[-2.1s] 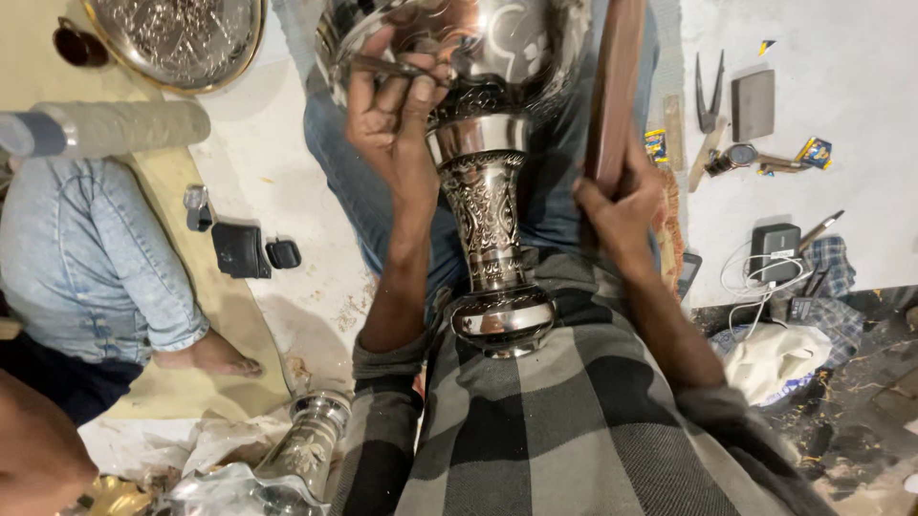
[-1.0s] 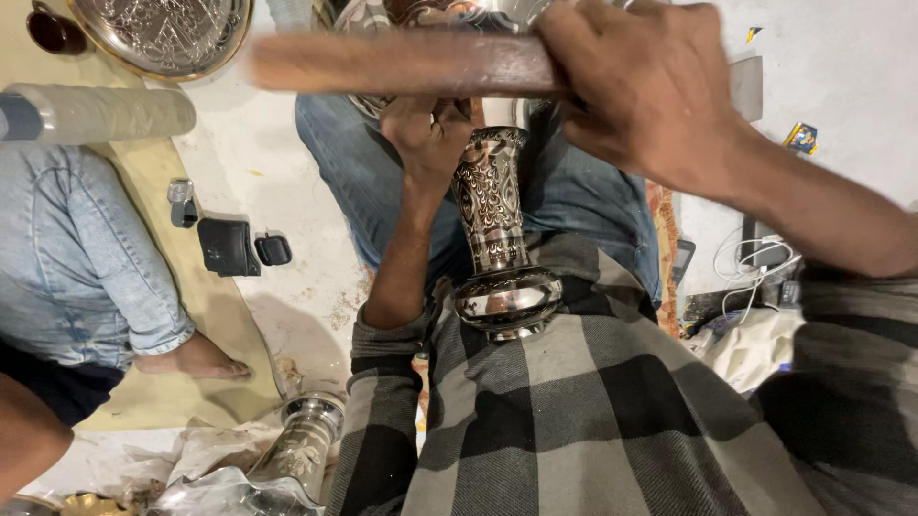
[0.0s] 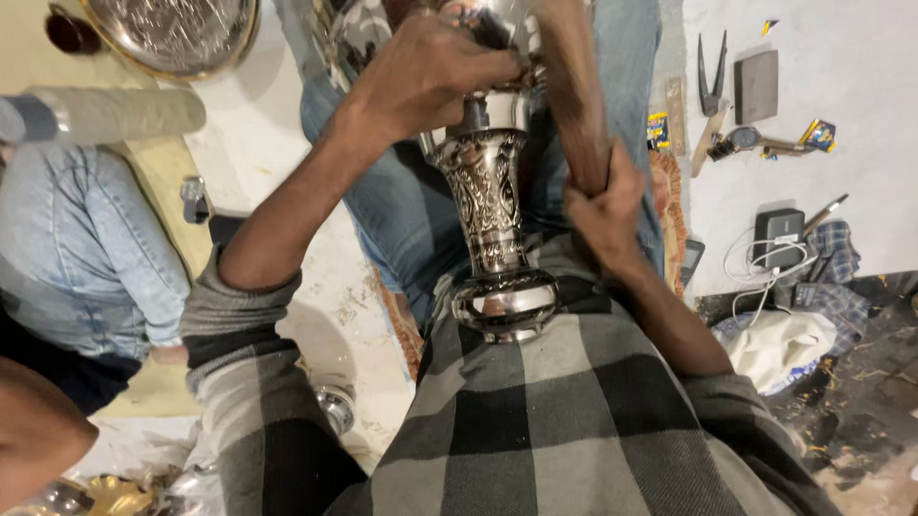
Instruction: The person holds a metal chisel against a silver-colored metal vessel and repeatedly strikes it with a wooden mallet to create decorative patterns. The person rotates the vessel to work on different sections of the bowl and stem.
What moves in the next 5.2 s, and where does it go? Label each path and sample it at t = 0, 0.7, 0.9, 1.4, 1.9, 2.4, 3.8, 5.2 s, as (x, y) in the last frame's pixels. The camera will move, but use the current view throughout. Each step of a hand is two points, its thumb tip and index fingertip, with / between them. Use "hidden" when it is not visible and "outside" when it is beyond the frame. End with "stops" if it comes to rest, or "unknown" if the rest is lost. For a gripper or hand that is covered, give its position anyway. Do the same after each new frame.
wooden mallet stick: (575, 93) (594, 116) (610, 94) (561, 81) (545, 59) (441, 50) (594, 88) (568, 97)
metal chisel: (514, 75) (514, 99) (514, 92) (495, 81) (448, 67) hidden (512, 74) (504, 80)
left hand: (486, 81)/(514, 75) (473, 108)/(516, 92) (474, 96)/(515, 85) (478, 98)/(488, 77) (443, 74)/(437, 44) (463, 100)/(445, 80) (474, 84)/(518, 78) (477, 91)/(504, 69)
right hand: (571, 177)/(589, 156) (566, 163)/(591, 156) (574, 155)/(593, 146) (594, 161)/(611, 139) (564, 133)/(572, 111) (588, 85)/(568, 8) (543, 158)/(564, 145) (573, 164)/(593, 146)

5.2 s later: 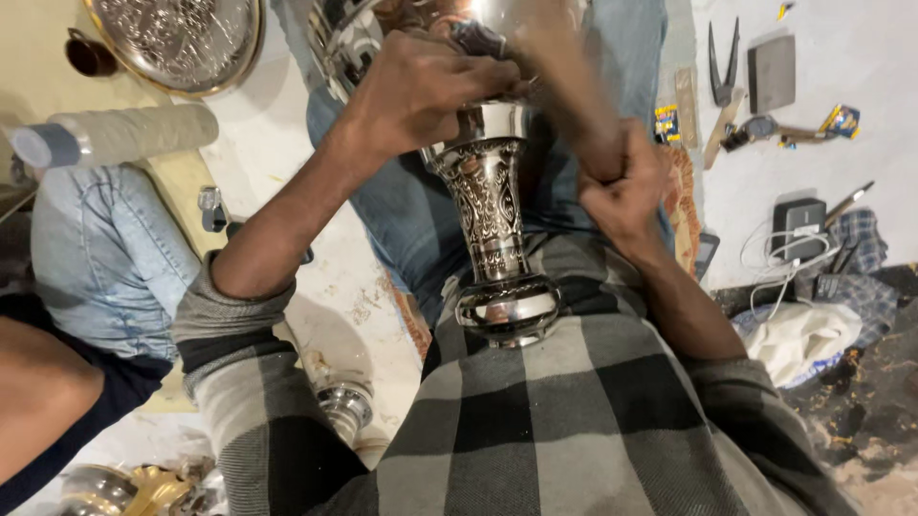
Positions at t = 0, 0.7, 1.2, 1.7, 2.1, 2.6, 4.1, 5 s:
wooden mallet stick: (572, 93) (519, 55) (400, 31) (529, 43) (557, 79) (583, 111) (568, 78) (415, 30)
metal chisel: (505, 83) (449, 67) (471, 72) (494, 78) (512, 82) (520, 103) (449, 47) hidden
left hand: (478, 95)/(504, 73) (440, 81)/(439, 52) (436, 100)/(436, 62) (458, 77)/(488, 62) (480, 85)/(523, 74) (478, 88)/(510, 89) (454, 51)/(451, 19) (436, 92)/(441, 76)
right hand: (579, 161)/(600, 143) (553, 138)/(570, 101) (565, 81)/(553, 6) (604, 108)/(626, 71) (562, 157)/(580, 138) (548, 152)/(569, 147) (542, 166)/(560, 144) (557, 91)/(562, 8)

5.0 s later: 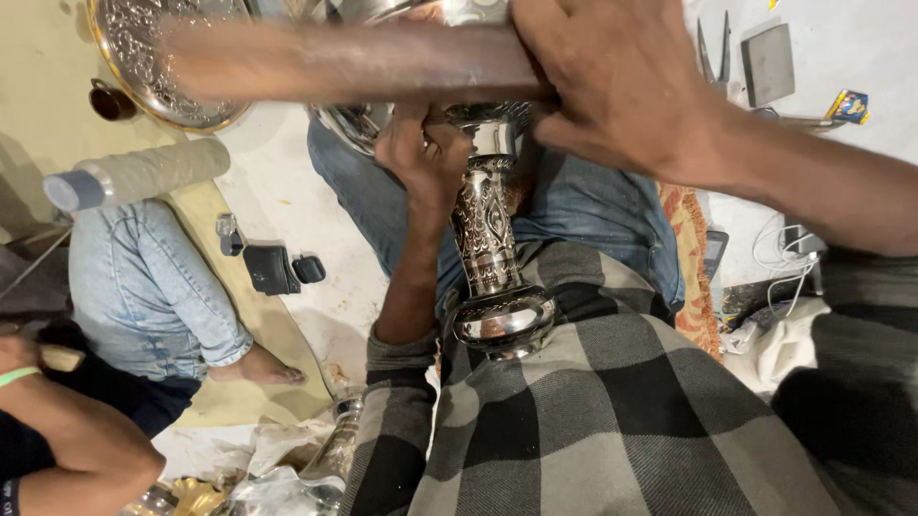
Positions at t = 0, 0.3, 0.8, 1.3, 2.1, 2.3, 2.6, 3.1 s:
wooden mallet stick: (394, 62) (475, 57) (600, 99) (576, 89) (437, 86) (442, 84) (555, 72) (652, 61)
metal chisel: hidden hidden (516, 104) (432, 59) (448, 73) (451, 76) (457, 81) (481, 80)
left hand: (430, 111)/(433, 96) (432, 108)/(452, 82) (473, 101)/(522, 94) (426, 65)/(418, 42) (442, 122)/(436, 96) (413, 101)/(392, 89) (449, 74)/(455, 47) (442, 98)/(487, 69)
right hand: (538, 106)/(533, 29) (593, 101)/(608, 53) (558, 164)/(578, 152) (538, 170)/(554, 155) (571, 94)/(560, 46) (572, 114)/(575, 65) (541, 160)/(555, 141) (609, 130)/(627, 118)

